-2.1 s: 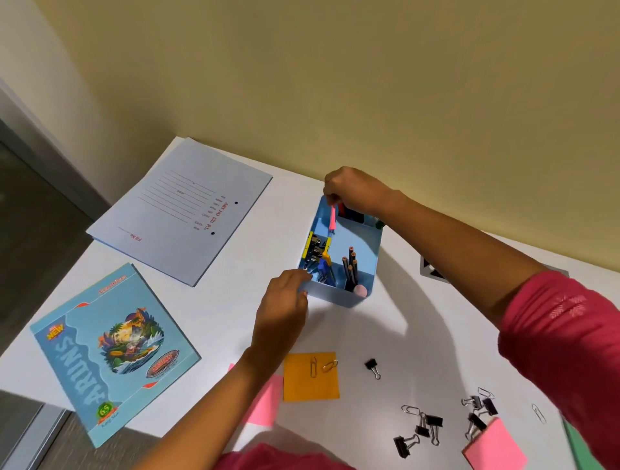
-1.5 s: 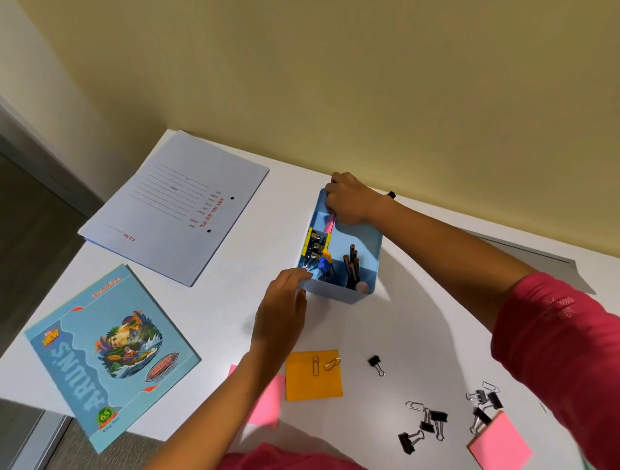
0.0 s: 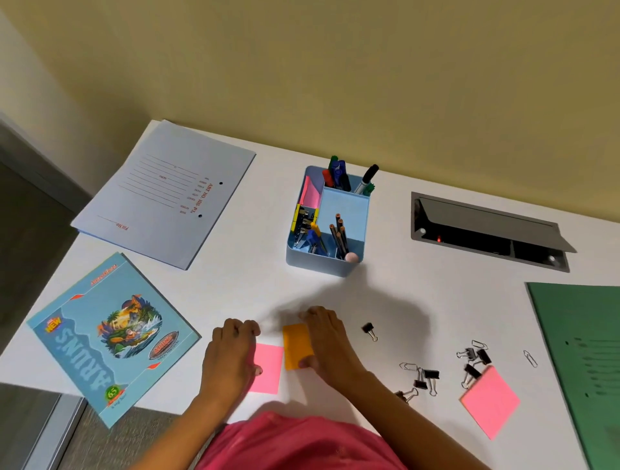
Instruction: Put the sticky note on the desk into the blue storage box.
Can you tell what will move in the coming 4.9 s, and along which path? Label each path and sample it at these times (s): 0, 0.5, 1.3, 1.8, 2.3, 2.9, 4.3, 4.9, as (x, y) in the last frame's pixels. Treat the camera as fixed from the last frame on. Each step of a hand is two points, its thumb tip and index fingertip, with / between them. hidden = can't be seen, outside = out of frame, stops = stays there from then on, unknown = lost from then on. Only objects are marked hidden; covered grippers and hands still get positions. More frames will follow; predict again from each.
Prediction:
orange sticky note pad: (302, 346) (306, 334) (336, 164) (311, 193) (307, 185) stops
pink sticky note pad: (263, 368) (262, 368) (263, 255) (267, 234) (274, 202) (332, 150) (312, 189) (312, 189)
left hand: (259, 384)/(255, 341) (252, 367)/(249, 351) (251, 249)/(248, 244) (255, 226)/(253, 222) (257, 195)/(254, 193) (286, 185)/(285, 169) (281, 210)/(288, 193) (284, 300)/(295, 288)
right hand: (299, 364)/(300, 313) (308, 317)/(308, 312) (356, 149)/(359, 135) (322, 161)/(317, 160) (305, 143)/(307, 153) (335, 147)/(345, 141) (366, 180)/(365, 192) (472, 381)/(478, 367)

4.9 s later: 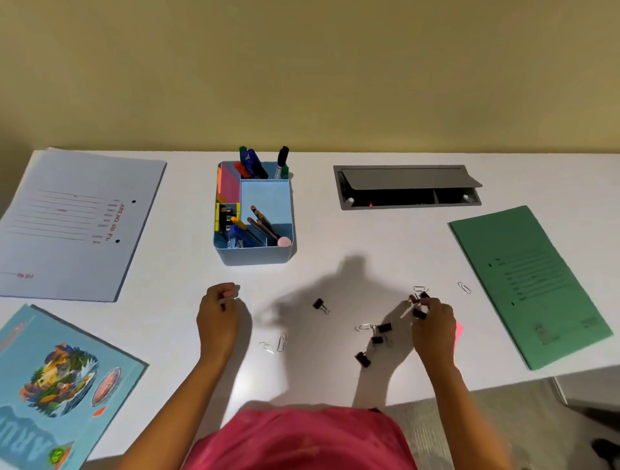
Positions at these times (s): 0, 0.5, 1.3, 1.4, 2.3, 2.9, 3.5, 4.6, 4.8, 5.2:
pink and orange sticky note pad: (455, 332) (436, 336) (389, 282) (364, 277) (215, 143) (211, 174) (216, 186) (221, 188) stops
left hand: (226, 301)/(234, 287) (260, 313)/(270, 301) (322, 289)/(326, 279) (324, 274)/(327, 265) (192, 194)/(200, 173) (212, 191)/(207, 178) (214, 203)/(206, 184) (218, 204)/(206, 187) stops
right hand: (418, 322)/(421, 308) (434, 336)/(449, 317) (407, 280)/(404, 274) (376, 263)/(381, 262) (226, 151)/(226, 125) (224, 160)/(216, 137) (225, 179)/(212, 177) (236, 176)/(220, 180) (239, 177)/(221, 184) (240, 179)/(233, 187)

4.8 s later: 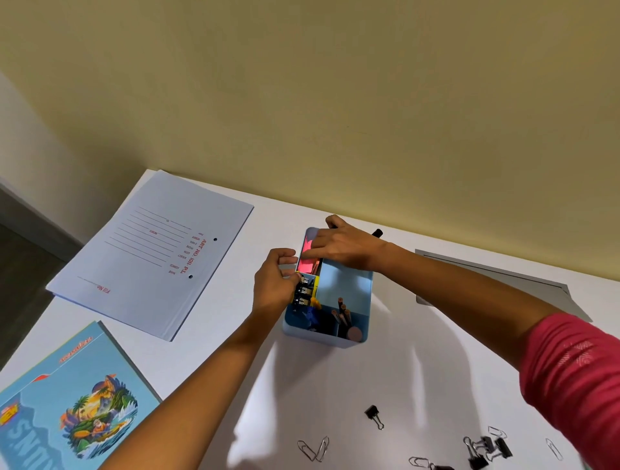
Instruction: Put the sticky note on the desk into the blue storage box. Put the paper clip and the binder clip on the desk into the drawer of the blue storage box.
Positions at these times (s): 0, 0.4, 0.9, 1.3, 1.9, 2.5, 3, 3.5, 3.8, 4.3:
blue storage box: (328, 290) (328, 290) (328, 290) (328, 290) (328, 290) (328, 290) (328, 290) (332, 292) (340, 295) (338, 309)
pink and orange sticky note pad: (308, 260) (309, 261) (307, 258) (307, 259) (317, 254) (322, 249) (359, 274) stops
left hand: (297, 273)/(291, 251) (299, 272)/(291, 252) (295, 274)/(292, 254) (297, 274)/(292, 254) (316, 266)/(302, 248) (315, 256)/(304, 240) (281, 288)/(277, 269) (288, 327)/(290, 313) (296, 324)/(299, 319) (301, 285)/(310, 287)
right hand: (325, 248)/(306, 251) (325, 250)/(315, 255) (322, 258)/(308, 261) (326, 256)/(315, 258) (332, 251)/(325, 260) (365, 272)/(346, 257) (395, 324)/(382, 306) (373, 352)/(361, 332) (384, 358)/(371, 339) (335, 408)/(337, 358)

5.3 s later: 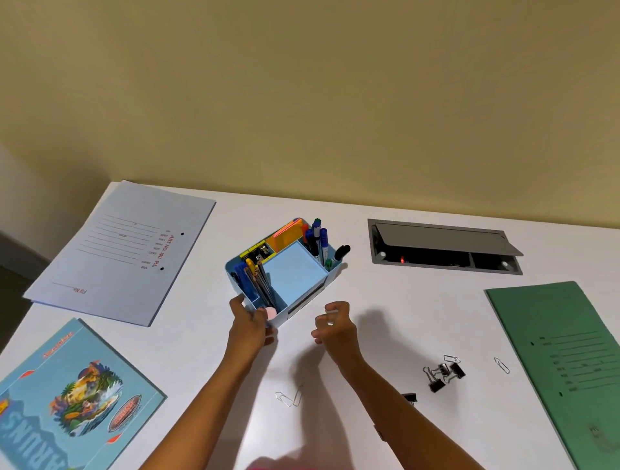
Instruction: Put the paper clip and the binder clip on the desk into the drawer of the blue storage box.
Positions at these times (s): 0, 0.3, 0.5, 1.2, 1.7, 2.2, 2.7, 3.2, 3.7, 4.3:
clear plastic drawer: (305, 301) (296, 302) (290, 300) (288, 297) (288, 313) (289, 318) stops
black binder clip: (342, 360) (342, 360) (342, 360) (342, 360) (342, 360) (329, 342) (316, 322) (294, 324) stops
black binder clip: (410, 398) (410, 398) (410, 398) (410, 398) (410, 398) (410, 398) (410, 398) (410, 398) (408, 399) (334, 338)
left hand: (260, 308)/(248, 295) (245, 288)/(242, 275) (240, 274)/(240, 263) (239, 271)/(239, 260) (236, 272)/(240, 263) (265, 334)/(272, 337) (266, 335)/(271, 339) (267, 331)/(272, 336) (267, 335)/(268, 337) (267, 333)/(267, 339)
right hand: (322, 330)/(328, 314) (322, 333)/(314, 322) (319, 340)/(308, 320) (307, 332)/(293, 303) (312, 348)/(296, 329) (340, 366)/(336, 349) (316, 327)/(313, 323) (319, 330)/(312, 321) (420, 415)/(404, 391) (337, 346)/(329, 334)

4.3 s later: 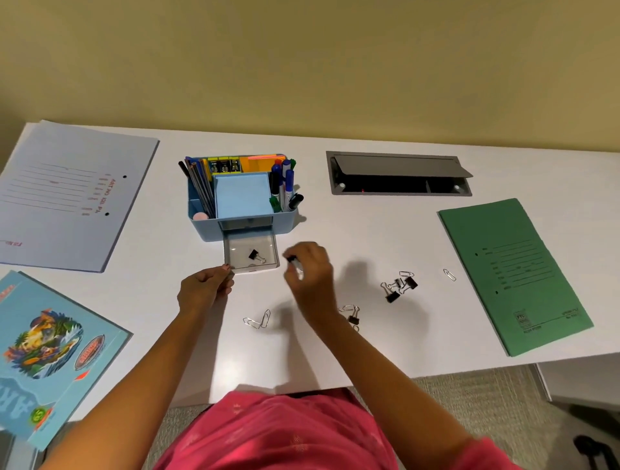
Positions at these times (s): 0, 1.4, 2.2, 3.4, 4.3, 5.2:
black binder clip: (294, 262) (247, 259) stops
black binder clip: (354, 319) (362, 321) (276, 259) stops
black binder clip: (346, 334) (346, 334) (346, 334) (355, 336) (256, 248) (265, 256)
right hand: (296, 268)/(288, 258) (354, 313)/(366, 321) (278, 263)/(277, 259) (339, 328)/(356, 335) (258, 254)/(259, 245) (380, 312)/(380, 296)

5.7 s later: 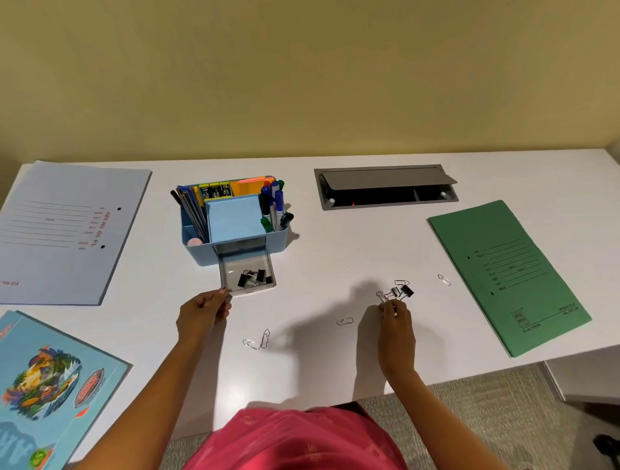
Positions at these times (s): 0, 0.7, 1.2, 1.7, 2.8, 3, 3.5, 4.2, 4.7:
black binder clip: (387, 303) (347, 287) (254, 279) (262, 270) stops
black binder clip: (407, 291) (407, 291) (407, 291) (407, 291) (374, 284) (304, 264) (257, 271) (260, 279) (260, 279)
black binder clip: (395, 292) (395, 292) (395, 292) (395, 292) (395, 292) (395, 292) (395, 292) (376, 267) (289, 237)
right hand: (386, 328)/(382, 312) (350, 297)/(351, 287) (254, 281)/(253, 274) (345, 280)/(339, 273) (369, 288)/(372, 285) (303, 268)/(307, 267) (264, 267)/(263, 271) (380, 280)/(388, 276) (304, 259)/(303, 249)

